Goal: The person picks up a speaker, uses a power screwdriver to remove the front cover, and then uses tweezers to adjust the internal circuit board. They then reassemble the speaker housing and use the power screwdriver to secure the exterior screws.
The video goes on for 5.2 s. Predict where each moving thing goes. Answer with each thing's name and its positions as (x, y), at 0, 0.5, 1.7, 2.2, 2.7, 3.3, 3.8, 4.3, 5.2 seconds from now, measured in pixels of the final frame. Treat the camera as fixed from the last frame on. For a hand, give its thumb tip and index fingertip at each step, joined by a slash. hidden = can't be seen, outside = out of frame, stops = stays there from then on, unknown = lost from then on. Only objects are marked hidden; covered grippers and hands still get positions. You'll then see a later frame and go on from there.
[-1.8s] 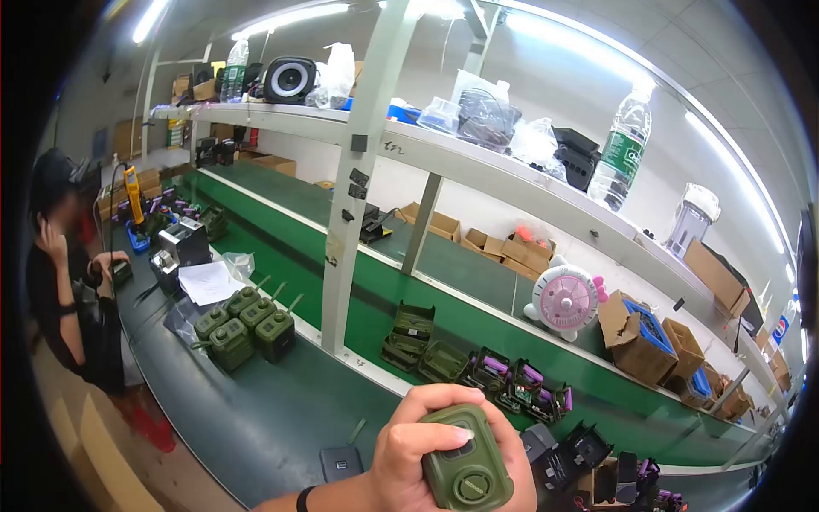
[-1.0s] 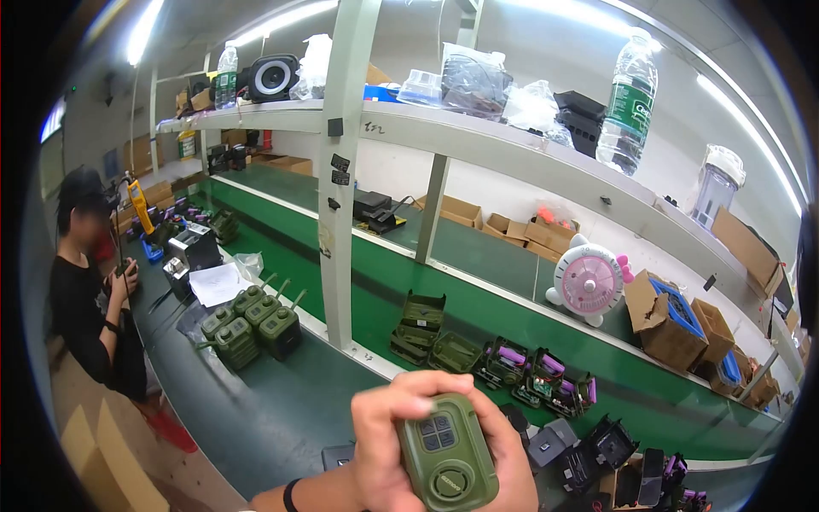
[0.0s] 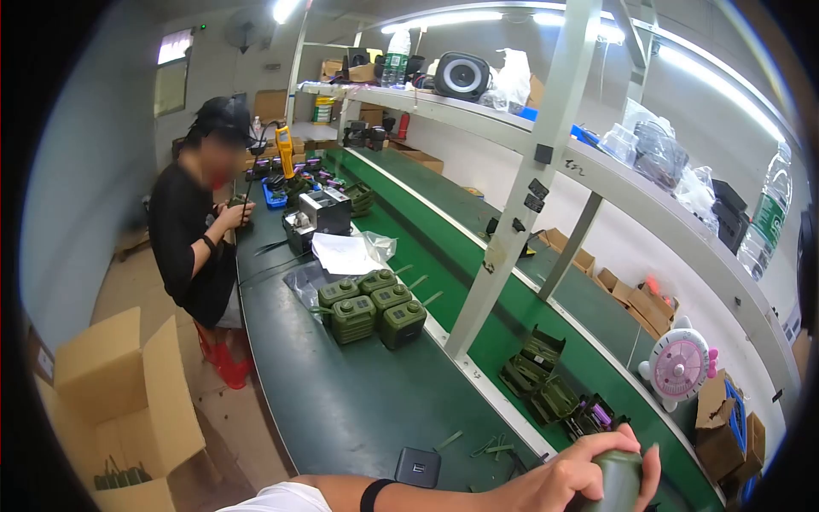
olive green speaker: (609, 483) (594, 459) (596, 465) (597, 465) outside outside outside outside outside
dark gray speaker front cover: hidden hidden hidden hidden (613, 508) outside outside outside outside
left hand: outside/(609, 491) (590, 493)/(594, 424) (585, 485)/(598, 421) (603, 465)/(600, 415) outside/(580, 442) outside outside outside outside
right hand: (654, 447)/(629, 432) (559, 493)/(615, 420) (553, 511)/(618, 416) (610, 457)/(610, 410) outside/(628, 465) outside outside outside outside

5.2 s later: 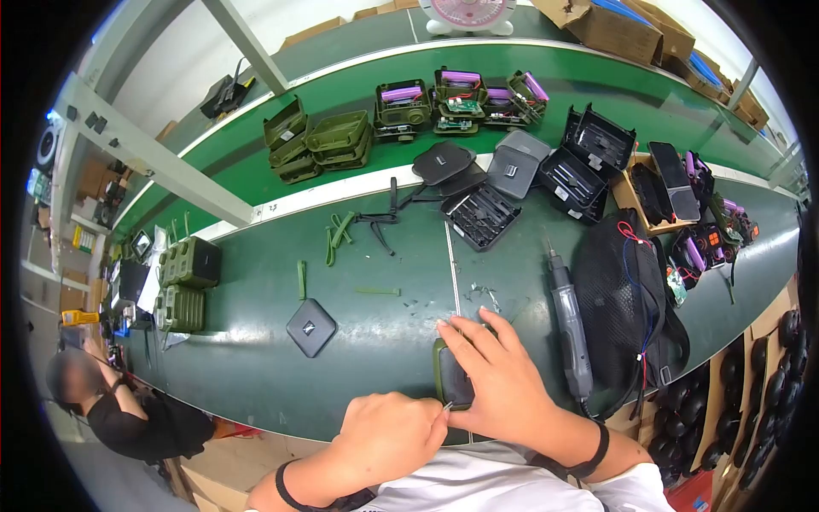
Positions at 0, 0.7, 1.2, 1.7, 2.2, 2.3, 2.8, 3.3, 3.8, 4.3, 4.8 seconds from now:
olive green speaker: (454, 374) (458, 373) (457, 372) (462, 361) (461, 373) (463, 373) (462, 375) (464, 373) (466, 367) (491, 365) (491, 365)
dark gray speaker front cover: (457, 376) (467, 372) (468, 372) (473, 365) (471, 378) (472, 376) (473, 376) (476, 370) (468, 394) (480, 293) (275, 346)
metal tweezers: (445, 408) (444, 404) (444, 403) (444, 395) (434, 408) (434, 406) (438, 405) (443, 399) (407, 383) (379, 370) (371, 379)
left hand: (442, 417)/(427, 427) (438, 414)/(420, 427) (440, 411)/(420, 425) (444, 400)/(428, 418) (434, 416)/(423, 429) (434, 416)/(425, 429) (437, 414)/(424, 426) (441, 401)/(430, 412) (362, 391)/(357, 378) (360, 390)/(336, 363) (271, 378)/(247, 376)
right hand: (445, 409)/(446, 327) (452, 409)/(457, 327) (453, 409)/(456, 328) (458, 400)/(467, 321) (454, 416)/(472, 331) (457, 419)/(477, 332) (461, 414)/(478, 335) (459, 409)/(480, 330) (462, 427)/(468, 363) (461, 350)/(485, 203) (301, 369)/(245, 325)

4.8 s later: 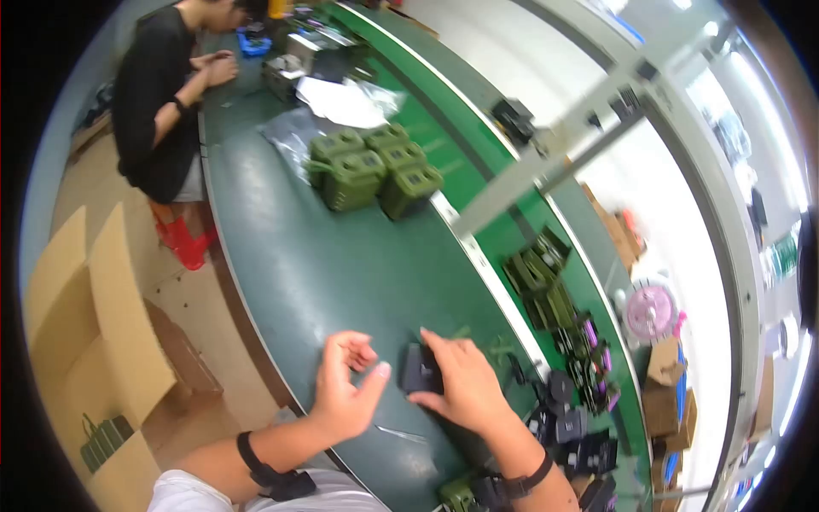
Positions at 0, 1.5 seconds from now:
dark gray speaker front cover: (426, 367) (603, 396)
spare dark gray speaker cover: (416, 371) (593, 399)
left hand: (380, 370)/(363, 339) (401, 383)/(394, 353)
right hand: (411, 397)/(430, 327) (599, 411)/(610, 401)

